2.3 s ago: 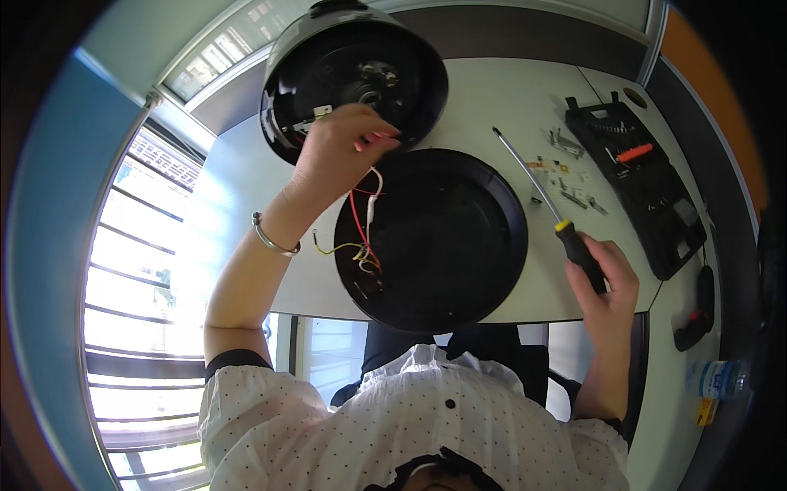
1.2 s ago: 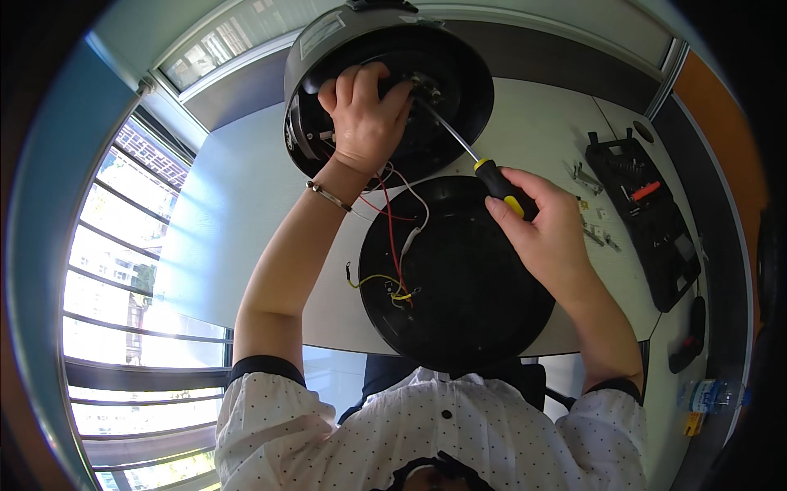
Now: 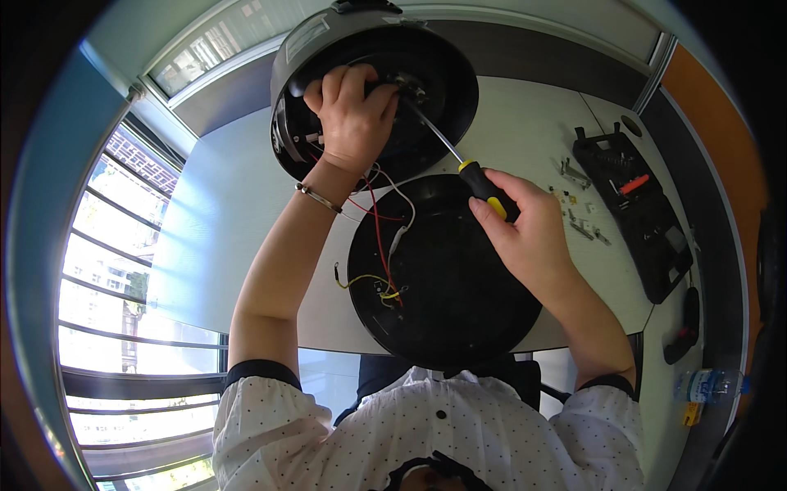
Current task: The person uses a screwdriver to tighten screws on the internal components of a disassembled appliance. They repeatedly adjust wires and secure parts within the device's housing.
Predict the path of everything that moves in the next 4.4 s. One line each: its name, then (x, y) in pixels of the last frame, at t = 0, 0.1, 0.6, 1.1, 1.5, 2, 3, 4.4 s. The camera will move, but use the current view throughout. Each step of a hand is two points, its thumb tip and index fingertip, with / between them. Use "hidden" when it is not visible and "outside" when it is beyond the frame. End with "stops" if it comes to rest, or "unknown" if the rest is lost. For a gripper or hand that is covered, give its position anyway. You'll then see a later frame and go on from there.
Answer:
black and yellow screwdriver: (467, 168) (468, 168) (466, 170) (466, 169) (470, 172) (449, 168) (472, 167) (467, 160)
left hand: (391, 97)/(391, 90) (391, 97)/(391, 90) (391, 98)/(391, 90) (391, 99)/(392, 91) (391, 101)/(392, 90) (384, 103)/(388, 88) (399, 98)/(399, 90) (408, 113)/(417, 99)
right hand: (476, 202)/(487, 176) (476, 203)/(485, 176) (474, 205)/(485, 180) (474, 205)/(485, 177) (471, 207)/(483, 184) (469, 180)/(452, 191) (490, 203)/(487, 171) (508, 183)/(478, 171)

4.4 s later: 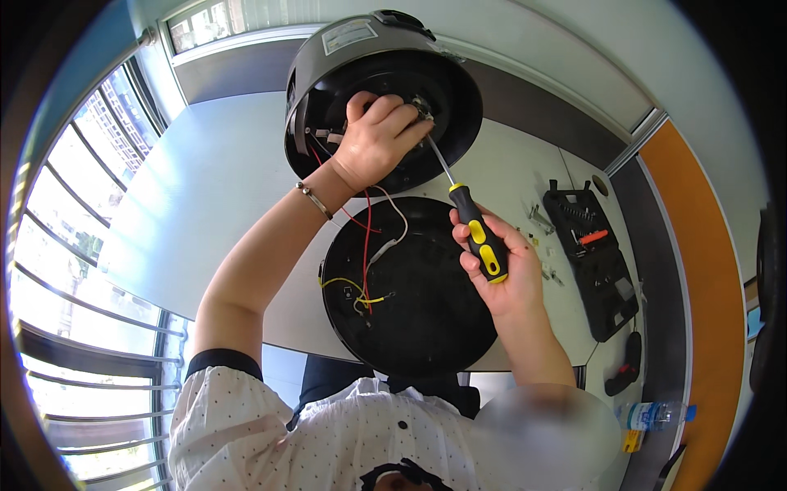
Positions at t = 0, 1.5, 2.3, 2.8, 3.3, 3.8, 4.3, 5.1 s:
left hand: (412, 135)/(425, 124) (411, 143)/(427, 129) (429, 160)/(448, 143) (438, 174)/(443, 162) (435, 170)/(444, 157) (433, 167)/(442, 151) (421, 152)/(435, 128) (436, 127)/(447, 139)
right hand: (490, 218)/(464, 202) (461, 229)/(458, 203) (489, 208)/(467, 202) (474, 228)/(484, 200) (482, 217)/(476, 196) (487, 212)/(463, 197) (464, 217)/(462, 198) (489, 204)/(456, 194)

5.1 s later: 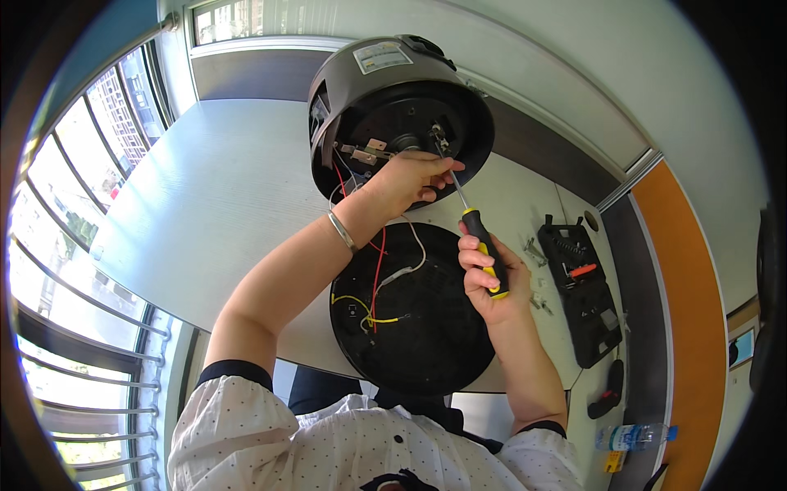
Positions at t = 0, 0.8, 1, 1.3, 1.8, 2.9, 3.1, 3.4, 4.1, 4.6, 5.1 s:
right hand: (492, 236)/(462, 225) (499, 238)/(469, 231) (470, 252)/(473, 224) (474, 266)/(483, 238) (472, 259)/(484, 234) (466, 258)/(481, 233) (467, 256)/(484, 228) (473, 249)/(472, 229) (479, 248)/(467, 228) (472, 254)/(475, 228) (498, 240)/(473, 235)

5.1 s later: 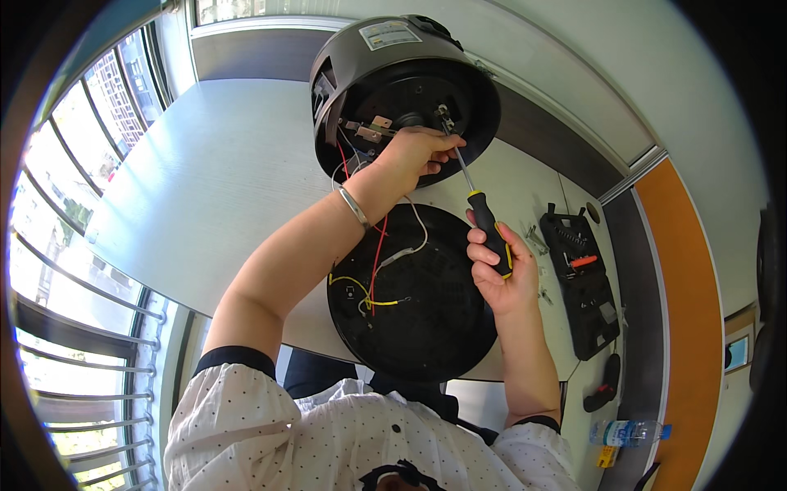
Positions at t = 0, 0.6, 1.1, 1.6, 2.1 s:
right hand: (502, 224)/(477, 219) (503, 222)/(471, 212) (481, 229)/(470, 210) stops

